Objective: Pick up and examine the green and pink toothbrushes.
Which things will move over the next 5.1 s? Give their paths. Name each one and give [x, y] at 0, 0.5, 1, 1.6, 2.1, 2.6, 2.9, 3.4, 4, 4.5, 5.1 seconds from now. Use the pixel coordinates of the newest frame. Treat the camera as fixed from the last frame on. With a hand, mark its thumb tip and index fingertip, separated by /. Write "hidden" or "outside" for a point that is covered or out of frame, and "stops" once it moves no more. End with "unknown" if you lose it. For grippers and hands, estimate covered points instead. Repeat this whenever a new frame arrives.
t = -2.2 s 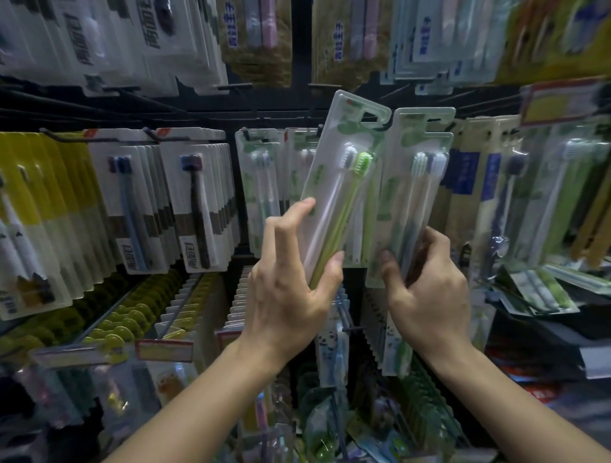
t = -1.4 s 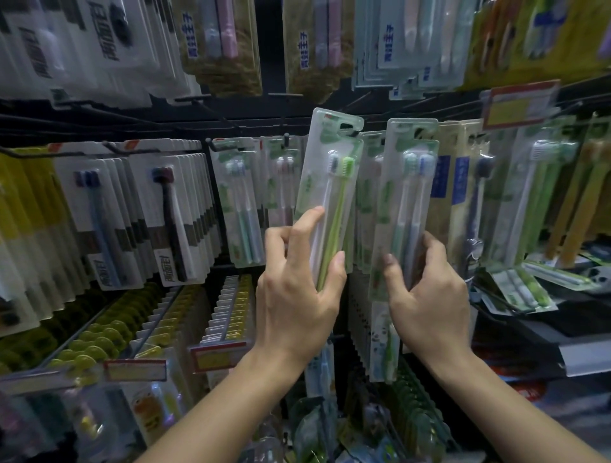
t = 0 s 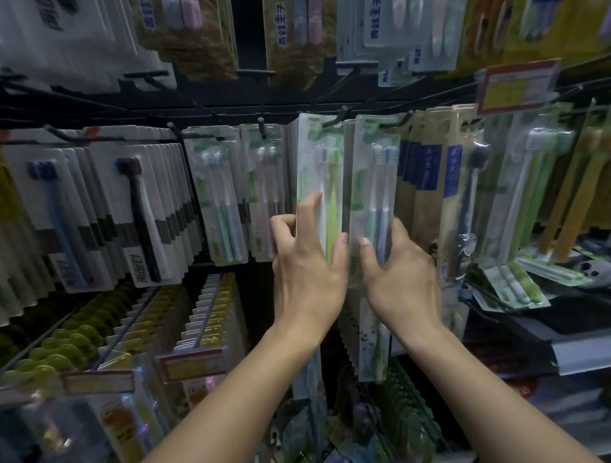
pale green and gray-blue toothbrush pack: [375, 196] [370, 190] [370, 188] [368, 185] [373, 185] stops
left hand: [344, 233]/[318, 192] [338, 230]/[317, 188] [344, 234]/[317, 190] [339, 240]/[319, 191] [341, 241]/[319, 192] [344, 248]/[320, 193] [346, 253]/[325, 202] [308, 260]/[287, 220] [242, 240]/[232, 219] [243, 244]/[235, 204] [230, 239]/[235, 211]
right hand: [364, 232]/[385, 218] [365, 229]/[394, 205] [367, 234]/[399, 210] [364, 235]/[385, 193] [367, 230]/[389, 192] [369, 235]/[389, 195] [365, 239]/[388, 196] [341, 239]/[352, 208] [254, 232]/[261, 207] [250, 238]/[260, 211] [245, 240]/[247, 221]

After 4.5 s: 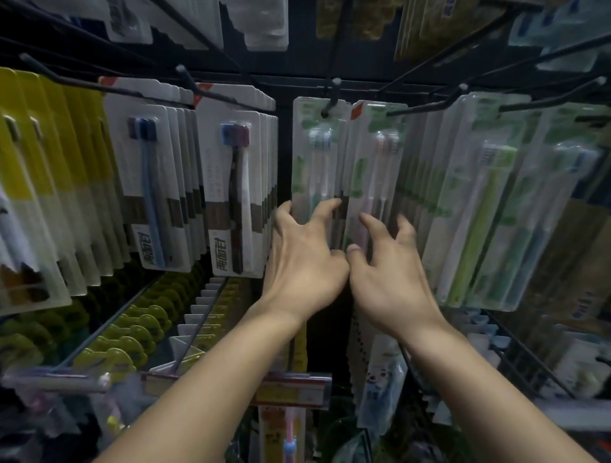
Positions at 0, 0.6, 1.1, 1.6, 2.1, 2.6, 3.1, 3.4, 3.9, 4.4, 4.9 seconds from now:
teal and light blue toothbrush pack: [317, 177] [321, 181] [302, 188] [294, 201] [280, 203] [274, 192] [284, 172] [288, 166] [247, 145] [438, 177] [486, 217]
pink and gray toothbrush pack: [372, 179] [370, 182] [378, 194] [390, 204] [399, 211] [403, 215] [444, 205] [480, 205] [523, 202] [559, 208] [597, 224]
left hand: [342, 246]/[338, 197] [332, 239]/[344, 206] [305, 238]/[293, 206] [297, 246]/[276, 208] [301, 249]/[250, 210] [296, 257]/[236, 209] [320, 252]/[246, 195] [334, 235]/[273, 194] [316, 228]/[248, 214] [434, 276]/[413, 229] [474, 293]/[461, 241]
right hand: [353, 241]/[363, 209] [351, 243]/[354, 219] [384, 252]/[378, 209] [382, 253]/[399, 226] [403, 265]/[427, 217] [414, 283]/[448, 221] [458, 289]/[507, 225] [495, 296]/[546, 234] [535, 299]/[599, 238] [566, 302]/outside [599, 306]/outside

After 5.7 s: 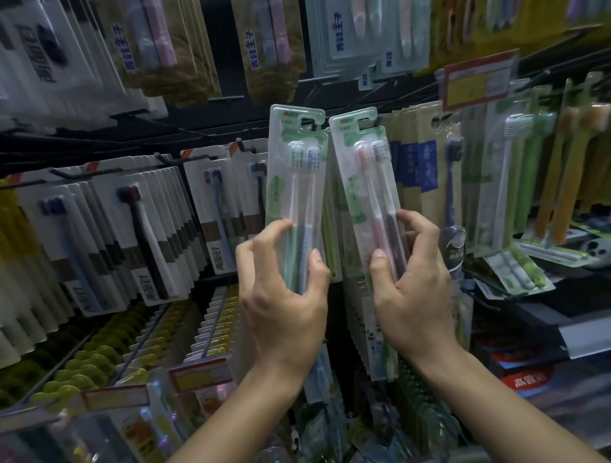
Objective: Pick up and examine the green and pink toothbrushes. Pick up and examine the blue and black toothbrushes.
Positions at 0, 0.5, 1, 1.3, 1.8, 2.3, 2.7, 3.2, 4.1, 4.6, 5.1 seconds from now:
teal and light blue toothbrush pack: [296, 202] [300, 197] [307, 203] [310, 202] [310, 200] [310, 195] [311, 197] [312, 204] stops
pink and gray toothbrush pack: [370, 199] [371, 201] [366, 197] [365, 200] [365, 195] [361, 192] [359, 191] [363, 200] stops
left hand: [308, 252]/[283, 227] [317, 246]/[291, 220] [332, 246]/[306, 218] [338, 240]/[312, 210] [341, 249]/[311, 207] [335, 260]/[325, 206] [333, 263]/[326, 209] [335, 266]/[326, 214] [251, 254]/[247, 234] [228, 242]/[222, 223] [235, 251]/[230, 235]
right hand: [379, 250]/[398, 214] [379, 250]/[398, 215] [371, 248]/[391, 215] [365, 243]/[384, 215] [372, 238]/[392, 210] [360, 248]/[355, 203] [359, 245]/[356, 202] [360, 248]/[359, 205] [302, 252]/[290, 222] [238, 245]/[251, 216] [245, 252]/[265, 221]

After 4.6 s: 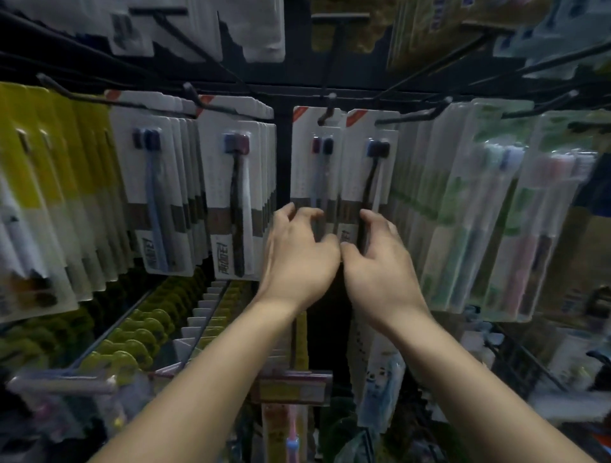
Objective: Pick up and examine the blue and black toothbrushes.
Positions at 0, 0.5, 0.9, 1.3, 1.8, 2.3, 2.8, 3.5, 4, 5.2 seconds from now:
blue toothbrush pack on white card: [316, 174] [316, 174] [318, 182] [315, 182] [313, 186] [309, 196] [309, 195] [303, 194] [304, 196] [299, 195]
black and white toothbrush pack on white card: [368, 174] [368, 174] [366, 181] [363, 192] [366, 194] [368, 198] [373, 197] [375, 200] [377, 196] [391, 212]
left hand: [331, 229]/[323, 204] [330, 241]/[324, 220] [326, 237]/[322, 218] [319, 229]/[313, 216] [320, 227]/[300, 203] [329, 226]/[293, 212] [333, 229]/[294, 212] [326, 233]/[285, 216] [323, 234]/[284, 217] [321, 242]/[277, 222]
right hand: [348, 236]/[362, 204] [345, 245]/[368, 213] [343, 242]/[362, 217] [354, 242]/[376, 220] [354, 231]/[389, 202] [364, 231]/[393, 201] [375, 229]/[398, 200] [377, 230]/[402, 198] [380, 234]/[391, 205] [401, 276]/[432, 233]

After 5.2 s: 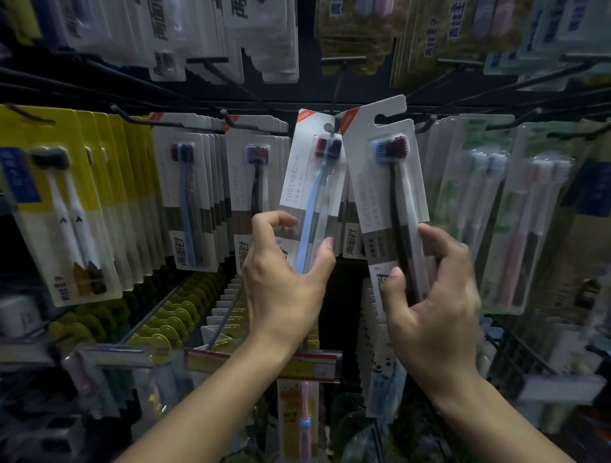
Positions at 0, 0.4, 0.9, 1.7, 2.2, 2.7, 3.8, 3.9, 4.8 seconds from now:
blue toothbrush pack on white card: [311, 199] [309, 199] [296, 200] [236, 195] [139, 207] [124, 202] [148, 194] [151, 192] [170, 188]
black and white toothbrush pack on white card: [391, 212] [397, 212] [416, 213] [375, 211] [293, 210] [261, 199] [248, 208] [244, 206] [249, 197]
left hand: [330, 238]/[293, 221] [323, 248]/[290, 233] [301, 263]/[264, 244] [246, 267]/[202, 249] [164, 268]/[126, 235] [150, 261]/[111, 229] [174, 241]/[141, 212] [178, 239]/[146, 210] [189, 228]/[157, 200]
right hand: [400, 268]/[427, 229] [410, 273]/[439, 237] [422, 278]/[455, 240] [383, 280]/[416, 240] [322, 273]/[339, 229] [294, 267]/[313, 222] [251, 267]/[279, 226] [246, 260]/[275, 226] [259, 240]/[265, 216]

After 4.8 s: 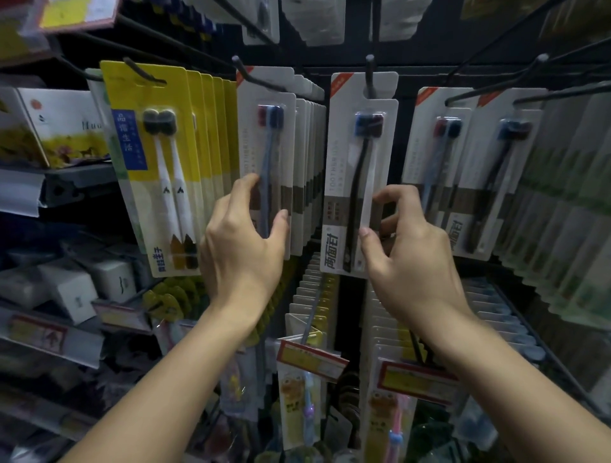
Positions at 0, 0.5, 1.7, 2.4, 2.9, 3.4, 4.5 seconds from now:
blue toothbrush pack on white card: [434, 162] [434, 162] [434, 162] [434, 162] [434, 162] [434, 162] [443, 177]
black and white toothbrush pack on white card: [494, 175] [494, 175] [494, 175] [494, 175] [494, 175] [494, 175] [510, 181]
left hand: [282, 207]/[252, 174] [284, 213]/[249, 174] [288, 227]/[255, 172] [312, 212]/[304, 182] [454, 208]/[454, 188] [446, 220]/[438, 199] [423, 208]/[439, 181]
right hand: [363, 226]/[374, 199] [362, 233]/[369, 196] [381, 235]/[396, 193] [424, 231]/[442, 195] [467, 220]/[492, 195] [455, 225]/[488, 205] [500, 231]/[508, 195]

